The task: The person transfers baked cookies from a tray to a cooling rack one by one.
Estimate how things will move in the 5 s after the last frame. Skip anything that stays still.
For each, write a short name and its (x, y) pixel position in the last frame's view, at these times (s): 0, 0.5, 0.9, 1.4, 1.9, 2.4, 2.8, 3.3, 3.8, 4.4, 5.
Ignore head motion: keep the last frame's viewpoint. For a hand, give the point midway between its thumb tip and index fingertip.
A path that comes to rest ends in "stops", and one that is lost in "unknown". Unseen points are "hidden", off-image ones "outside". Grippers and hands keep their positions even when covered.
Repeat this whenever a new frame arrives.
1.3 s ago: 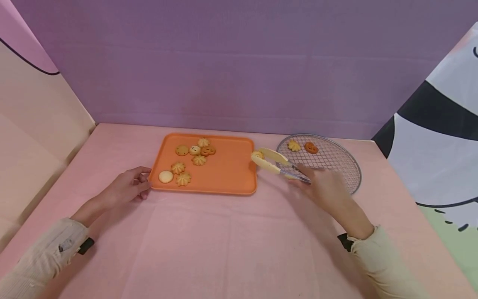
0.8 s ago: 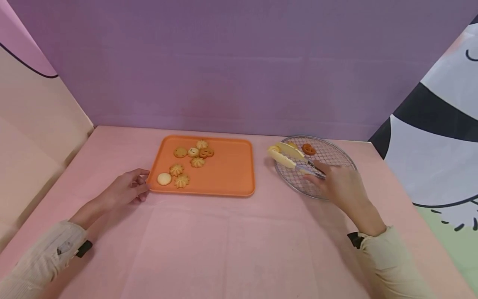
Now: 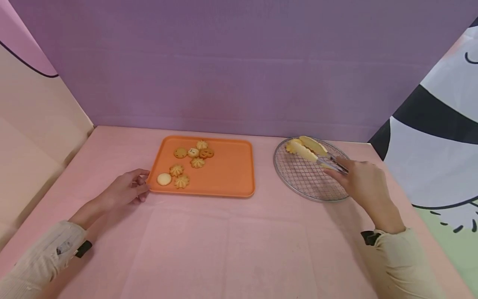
metal tongs with cream tips: (318, 155) (332, 156) (338, 158) (344, 160) (343, 161) (344, 160) (334, 158) (310, 162) (278, 172) (249, 180) (225, 178)
round yellow cookie with chips: (296, 143) (310, 142) (317, 145) (324, 148) (324, 150) stops
right hand: (336, 166) (345, 165) (352, 168) (358, 170) (357, 171) (357, 169) (347, 166) (326, 169) (297, 180) (271, 186) (243, 181)

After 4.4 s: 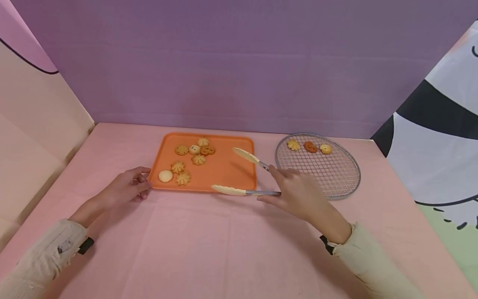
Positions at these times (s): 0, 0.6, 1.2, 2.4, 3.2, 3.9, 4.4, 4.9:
metal tongs with cream tips: (251, 177) (226, 175) (211, 179) (207, 176) (208, 178) (216, 178) (224, 177) (228, 178)
golden flower-shaped cookie: (183, 178) (183, 178) (183, 178) (187, 174) (186, 174) (193, 174) (200, 172) (202, 173)
right hand: (273, 183) (245, 178) (230, 179) (228, 179) (228, 181) (237, 182) (245, 182) (249, 183)

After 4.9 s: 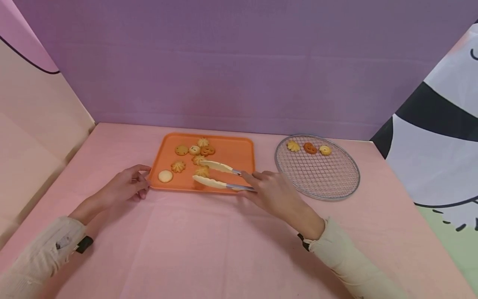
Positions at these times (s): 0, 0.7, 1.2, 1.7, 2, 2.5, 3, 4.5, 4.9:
metal tongs with cream tips: (228, 179) (231, 182) (229, 181) (233, 178) (242, 177) (261, 176) (283, 166) (307, 161) (293, 158)
golden flower-shaped cookie: (202, 173) (207, 179) (207, 177) (212, 174) (219, 172) (236, 168) (259, 157) (286, 152) (285, 154)
right hand: (249, 183) (251, 187) (250, 185) (253, 183) (261, 183) (280, 182) (300, 175) (320, 169) (307, 165)

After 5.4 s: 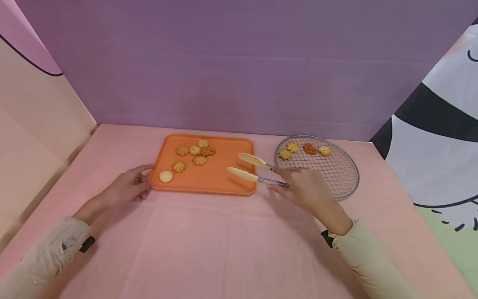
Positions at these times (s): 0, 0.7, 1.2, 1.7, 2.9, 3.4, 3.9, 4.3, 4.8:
metal tongs with cream tips: (260, 171) (226, 178) (207, 176) (203, 175) (197, 169) (197, 168) (198, 169) (200, 170) (208, 173)
golden flower-shaped cookie: (178, 167) (178, 167) (178, 167) (178, 167) (180, 164) (181, 163) (183, 164) (184, 166) (189, 169)
right hand: (279, 179) (244, 182) (227, 178) (223, 179) (216, 173) (217, 176) (217, 174) (219, 174) (227, 176)

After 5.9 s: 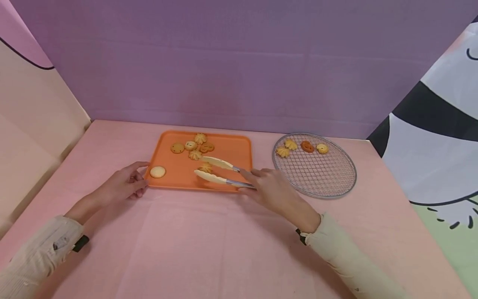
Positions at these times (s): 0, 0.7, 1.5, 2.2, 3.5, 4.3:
metal tongs with cream tips: (228, 174) (253, 173) (281, 167) (306, 161) (318, 166) (310, 166)
golden flower-shaped cookie: (205, 169) (230, 164) (260, 157) (285, 148) (298, 154) (298, 158)
right hand: (247, 180) (272, 180) (298, 177) (323, 171) (333, 175) (325, 175)

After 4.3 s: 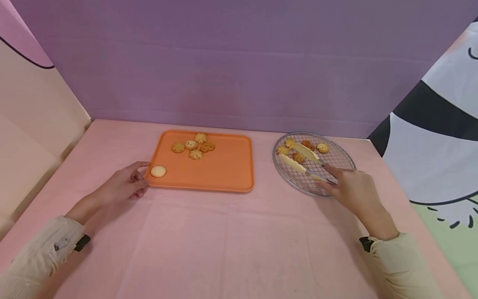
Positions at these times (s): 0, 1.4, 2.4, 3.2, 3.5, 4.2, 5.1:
metal tongs with cream tips: (311, 165) (253, 181) (217, 174) (205, 170) (206, 168) (196, 169) (181, 172)
right hand: (326, 175) (273, 188) (237, 178) (227, 174) (226, 172) (217, 173) (203, 175)

